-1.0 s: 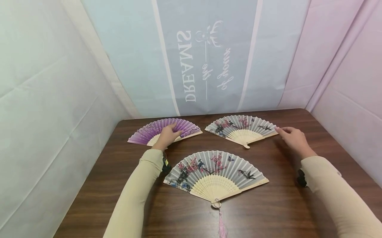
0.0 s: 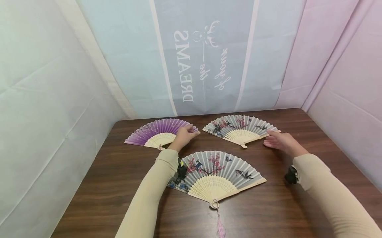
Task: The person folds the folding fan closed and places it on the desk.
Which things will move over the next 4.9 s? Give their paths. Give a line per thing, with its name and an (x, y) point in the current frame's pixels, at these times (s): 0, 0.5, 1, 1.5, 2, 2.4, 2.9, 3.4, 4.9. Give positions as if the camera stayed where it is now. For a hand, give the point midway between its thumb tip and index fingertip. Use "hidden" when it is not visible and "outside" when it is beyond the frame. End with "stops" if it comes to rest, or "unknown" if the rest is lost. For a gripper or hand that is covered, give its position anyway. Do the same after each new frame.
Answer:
grey floral folding fan: (241, 128) (241, 128) (241, 128) (241, 128) (241, 128) (242, 127) (238, 125) (233, 125) (212, 128)
left hand: (200, 130) (204, 129) (207, 129) (208, 130) (208, 129) (207, 128) (200, 125) (196, 124) (186, 142)
right hand: (271, 134) (267, 136) (263, 135) (258, 137) (254, 138) (254, 138) (249, 137) (244, 139) (226, 143)

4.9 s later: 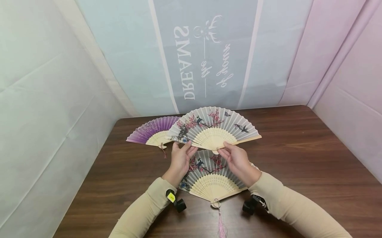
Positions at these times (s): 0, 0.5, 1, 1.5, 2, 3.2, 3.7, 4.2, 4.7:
left hand: (187, 141) (188, 142) (192, 142) (192, 142) (193, 143) (194, 142) stops
right hand: (228, 143) (223, 143) (220, 143) (220, 146) stops

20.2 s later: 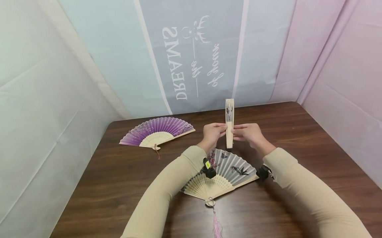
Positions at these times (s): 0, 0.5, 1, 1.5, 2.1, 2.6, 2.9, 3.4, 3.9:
grey floral folding fan: (230, 123) (236, 124) (237, 127) stops
left hand: (231, 125) (239, 126) (241, 129) (238, 132) (234, 131) (205, 137) (184, 147) (160, 162) (157, 174)
right hand: (236, 129) (244, 128) (246, 131) (245, 131) (252, 130) (265, 137) (273, 151) (277, 167) (268, 181)

